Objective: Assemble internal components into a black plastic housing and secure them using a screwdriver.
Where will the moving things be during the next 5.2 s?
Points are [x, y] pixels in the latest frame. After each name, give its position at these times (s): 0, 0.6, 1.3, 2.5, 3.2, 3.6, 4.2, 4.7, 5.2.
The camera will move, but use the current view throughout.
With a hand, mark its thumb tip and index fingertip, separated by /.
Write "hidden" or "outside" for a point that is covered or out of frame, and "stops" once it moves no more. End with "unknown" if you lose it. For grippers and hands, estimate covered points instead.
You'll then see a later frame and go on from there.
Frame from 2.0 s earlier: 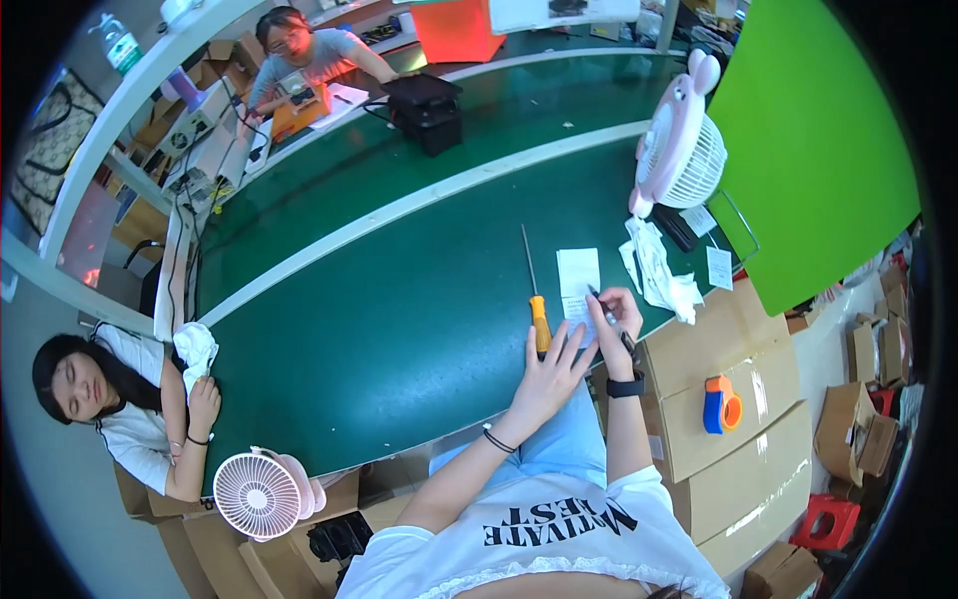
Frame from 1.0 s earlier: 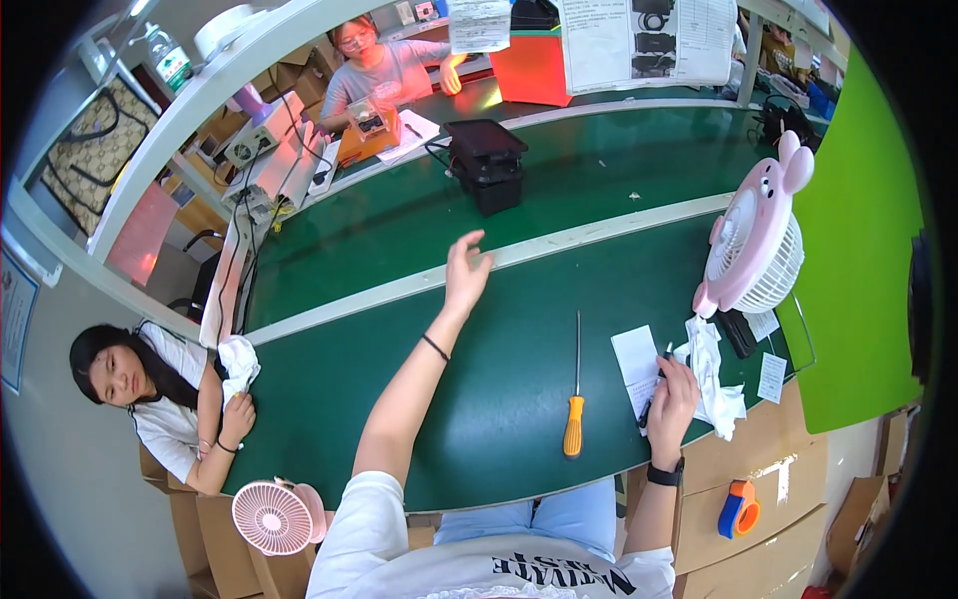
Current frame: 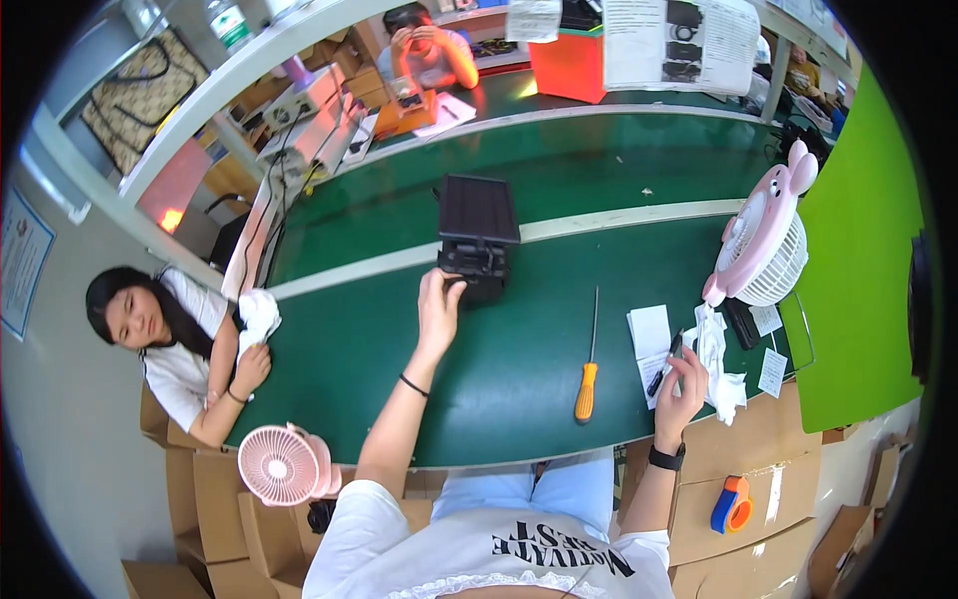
black plastic housing with hinged lid and panel: [477, 244] [508, 390] [501, 365] [502, 373] [499, 364] [498, 363] [491, 363] [500, 364] [491, 369]
left hand: [458, 284]/[451, 276] [490, 462]/[506, 446] [513, 418]/[512, 376] [472, 450]/[457, 442] [448, 412]/[471, 406] [476, 437]/[472, 433] [472, 391]/[473, 381] [480, 449]/[469, 437] [494, 430]/[481, 391]
right hand: [673, 369]/[670, 361] [575, 417]/[588, 386] [572, 418]/[579, 392] [572, 422]/[578, 398] [567, 389]/[565, 379] [559, 394]/[562, 383] [536, 427]/[548, 415] [545, 435]/[556, 427] [544, 434]/[555, 424]

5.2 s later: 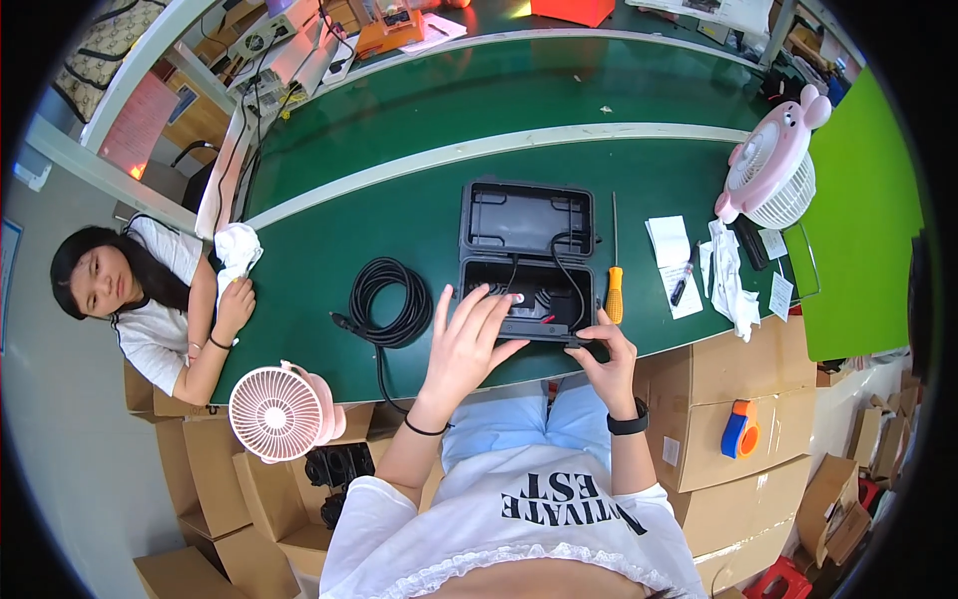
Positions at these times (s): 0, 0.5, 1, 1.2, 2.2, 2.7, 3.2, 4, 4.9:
black plastic housing with hinged lid and panel: [527, 267] [522, 268] [523, 280] [517, 268] [514, 274] [512, 265] [512, 280] [510, 289] [508, 278]
left hand: [519, 343]/[507, 297] [496, 341]/[477, 327] [500, 357]/[530, 310] [500, 352]/[546, 310] [488, 314]/[444, 286] [487, 297]/[463, 277] [488, 315]/[457, 282] [491, 320]/[457, 307] [464, 285]/[432, 251]
right hand: [569, 348]/[582, 335] [598, 257]/[598, 236] [568, 234]/[569, 198] [579, 244]/[586, 200] [545, 334]/[576, 249] [553, 301]/[571, 246] [551, 326]/[572, 268] [556, 318]/[565, 281] [534, 331]/[553, 312]

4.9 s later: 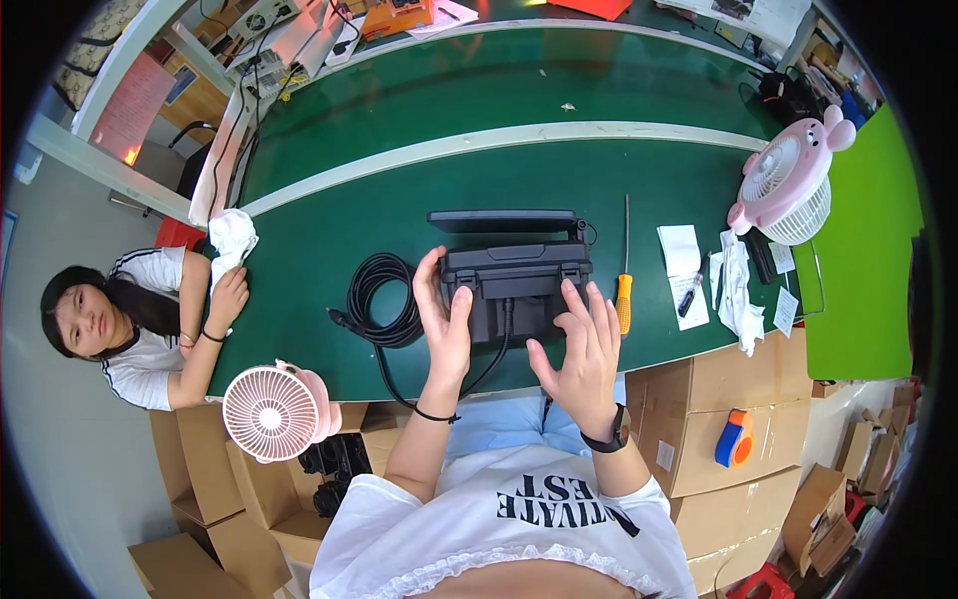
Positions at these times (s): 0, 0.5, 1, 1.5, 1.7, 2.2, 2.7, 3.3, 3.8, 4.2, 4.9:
black plastic housing with hinged lid and panel: [513, 282] [508, 270] [511, 259] [515, 257] [512, 259] [513, 255] [516, 257] [485, 279] [570, 377] [577, 375] [477, 287]
orange-handled screwdriver: [624, 274] [624, 274] [622, 324] [577, 351] [577, 352] [580, 349] [552, 364] [634, 368] [658, 316] [671, 314] [625, 277]
left hand: [468, 288]/[435, 250] [469, 269]/[449, 242] [525, 238]/[515, 210] [493, 208]/[500, 202] [493, 210]/[501, 203] [486, 208]/[496, 204] [483, 207]/[494, 205] [429, 273]/[436, 246] [533, 400]/[515, 319] [560, 425]/[574, 348] [484, 325]/[527, 292]
right hand: [538, 338]/[560, 321] [609, 306]/[618, 292] [621, 351]/[636, 332] [584, 376]/[590, 362] [581, 377]/[591, 360] [585, 377]/[590, 348] [555, 390]/[562, 363] [617, 409]/[628, 362] [604, 333]/[631, 319] [622, 326]/[649, 320] [609, 298]/[628, 280]

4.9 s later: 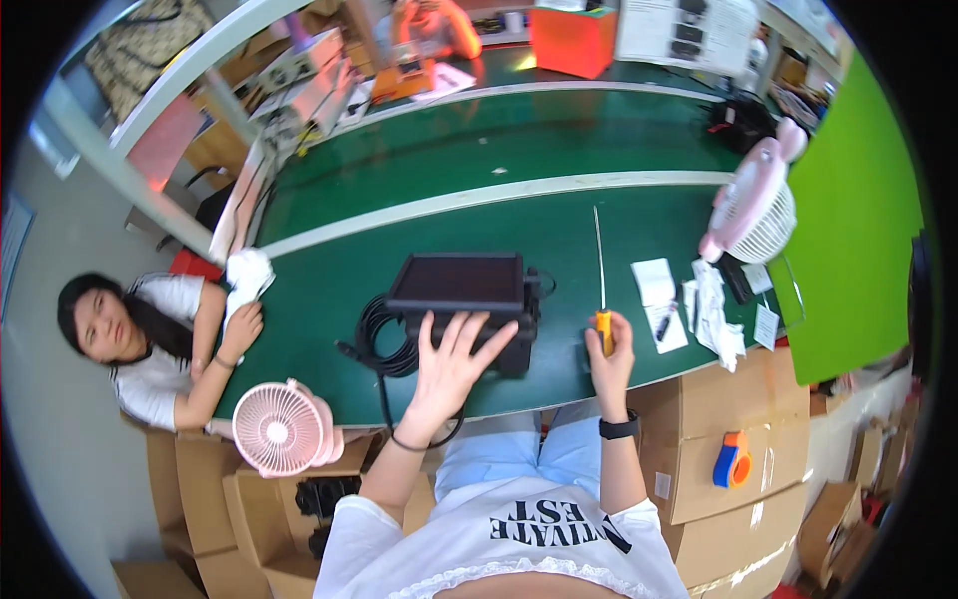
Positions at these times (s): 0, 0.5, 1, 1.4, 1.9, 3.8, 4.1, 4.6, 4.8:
black plastic housing with hinged lid and panel: [464, 310] [332, 249] [298, 256] [296, 261] [312, 267] stops
orange-handled screwdriver: [603, 310] [584, 302] [582, 300] stops
black pen: [666, 319] [666, 319] [666, 319] [665, 319] [652, 313] [667, 339] [669, 336] [660, 326] [660, 327]
white paper slip with writing: [659, 304] [659, 304] [659, 304] [659, 304] [627, 299] [627, 309] stops
left hand: [475, 356]/[511, 323] [374, 273]/[355, 217] [329, 257]/[291, 226] [328, 251]/[301, 230] [636, 380]/[647, 347] [609, 387]/[628, 352] stops
right hand: [590, 331]/[606, 313] [588, 340]/[580, 324] [573, 341]/[577, 317] [651, 325]/[654, 314] [655, 337]/[649, 319] [657, 305]/[649, 307] [626, 312]/[634, 327] stops

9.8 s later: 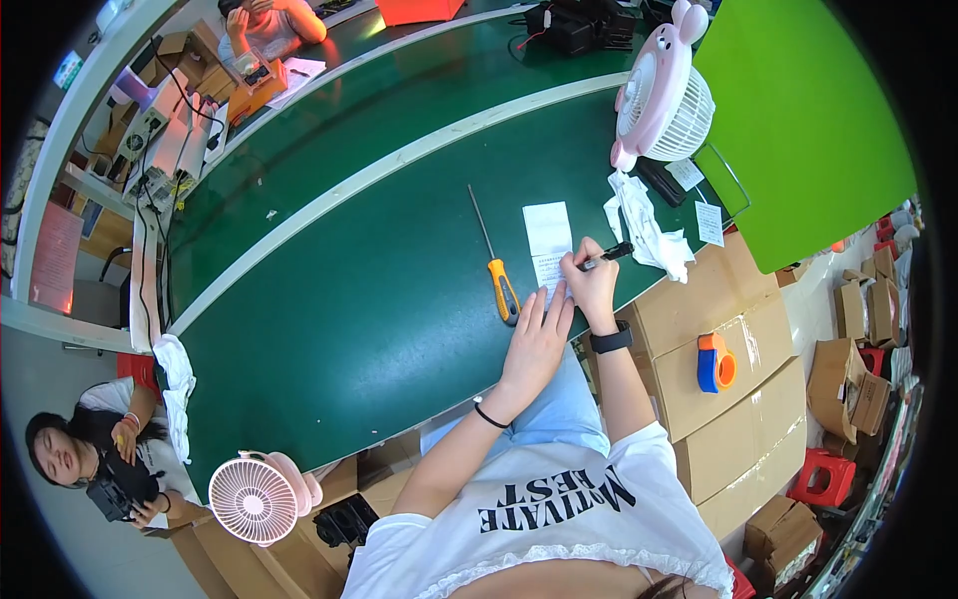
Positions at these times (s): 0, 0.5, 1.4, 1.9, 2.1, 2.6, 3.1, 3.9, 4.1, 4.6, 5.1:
black pen: [602, 258] [601, 258] [609, 256] [609, 257] [612, 256] [611, 258] [619, 267] [614, 292] [585, 294] [566, 324] [558, 331]
right hand: [568, 252]/[581, 264] [569, 251]/[581, 264] [573, 250]/[586, 265] [576, 251]/[586, 263] [576, 251]/[586, 263] [578, 251]/[588, 264] [580, 248]/[591, 267] [586, 248]/[594, 270] [577, 236]/[589, 262] [567, 250]/[580, 278] [556, 257]/[571, 283]

